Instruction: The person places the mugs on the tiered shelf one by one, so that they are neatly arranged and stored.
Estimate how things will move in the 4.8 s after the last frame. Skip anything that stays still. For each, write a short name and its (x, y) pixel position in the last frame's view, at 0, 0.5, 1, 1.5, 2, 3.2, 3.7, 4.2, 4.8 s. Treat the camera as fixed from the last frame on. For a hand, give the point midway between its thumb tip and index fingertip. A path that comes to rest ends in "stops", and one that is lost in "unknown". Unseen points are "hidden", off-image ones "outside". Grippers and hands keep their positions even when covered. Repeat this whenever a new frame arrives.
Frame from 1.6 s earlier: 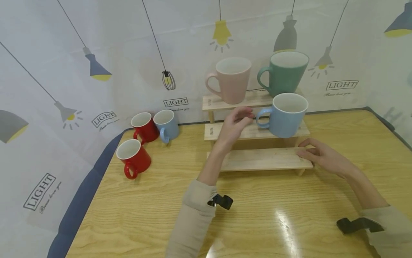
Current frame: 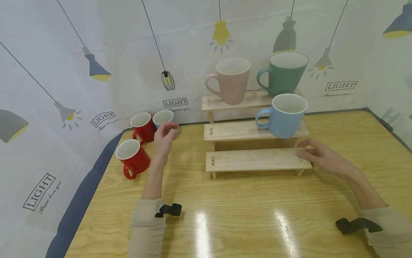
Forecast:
light blue mug: (165, 122) (165, 122) (165, 122) (166, 126) (166, 129) (172, 121) (177, 116) (192, 119) (212, 122)
left hand: (179, 128) (166, 132) (164, 134) (168, 135) (167, 137) (163, 127) (165, 125) (176, 125) (195, 125)

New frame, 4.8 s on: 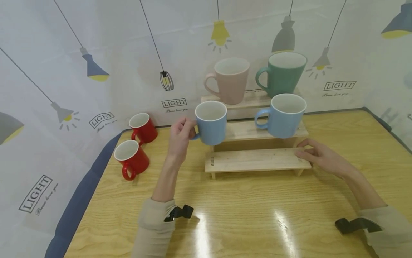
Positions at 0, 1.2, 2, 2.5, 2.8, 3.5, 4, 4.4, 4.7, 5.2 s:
light blue mug: (211, 123) (232, 120) stops
left hand: (194, 126) (213, 121) (216, 120) (213, 119) (204, 117) (178, 126) (159, 132) (144, 138) (129, 145) (121, 155)

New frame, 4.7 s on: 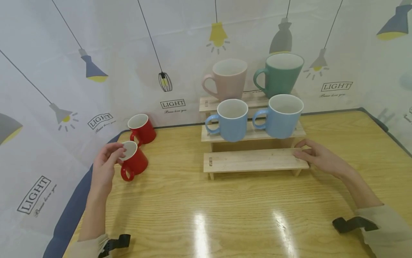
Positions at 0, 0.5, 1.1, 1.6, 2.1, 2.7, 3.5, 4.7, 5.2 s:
red mug: (132, 159) (132, 159) (132, 159) (131, 159) (130, 158) (129, 159) (142, 156) (189, 156) (212, 157)
left hand: (128, 145) (119, 156) (133, 168) (137, 170) (133, 169) (123, 166) (132, 164) (174, 161) (198, 159)

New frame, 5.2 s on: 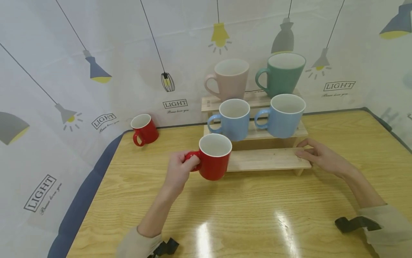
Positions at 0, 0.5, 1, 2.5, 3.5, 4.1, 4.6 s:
red mug: (214, 156) (237, 156) (253, 155) (285, 152) (290, 152) stops
left hand: (201, 158) (219, 160) (235, 157) (265, 156) (268, 155) (255, 152) (235, 154)

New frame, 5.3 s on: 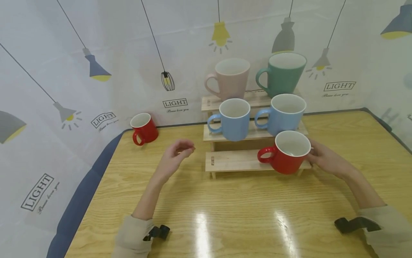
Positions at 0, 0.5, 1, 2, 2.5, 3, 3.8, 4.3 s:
red mug: (144, 128) (144, 128) (144, 128) (144, 128) (144, 131) (142, 134) (147, 136) (154, 135)
left hand: (194, 147) (165, 143) (143, 142) (143, 136) (143, 138) stops

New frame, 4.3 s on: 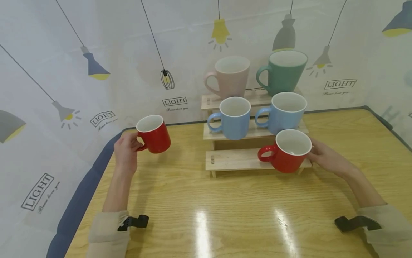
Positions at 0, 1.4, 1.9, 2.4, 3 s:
red mug: (153, 134) (207, 152) (225, 156) (234, 155) (236, 155)
left hand: (139, 137) (190, 149) (208, 152) (217, 152) (218, 153)

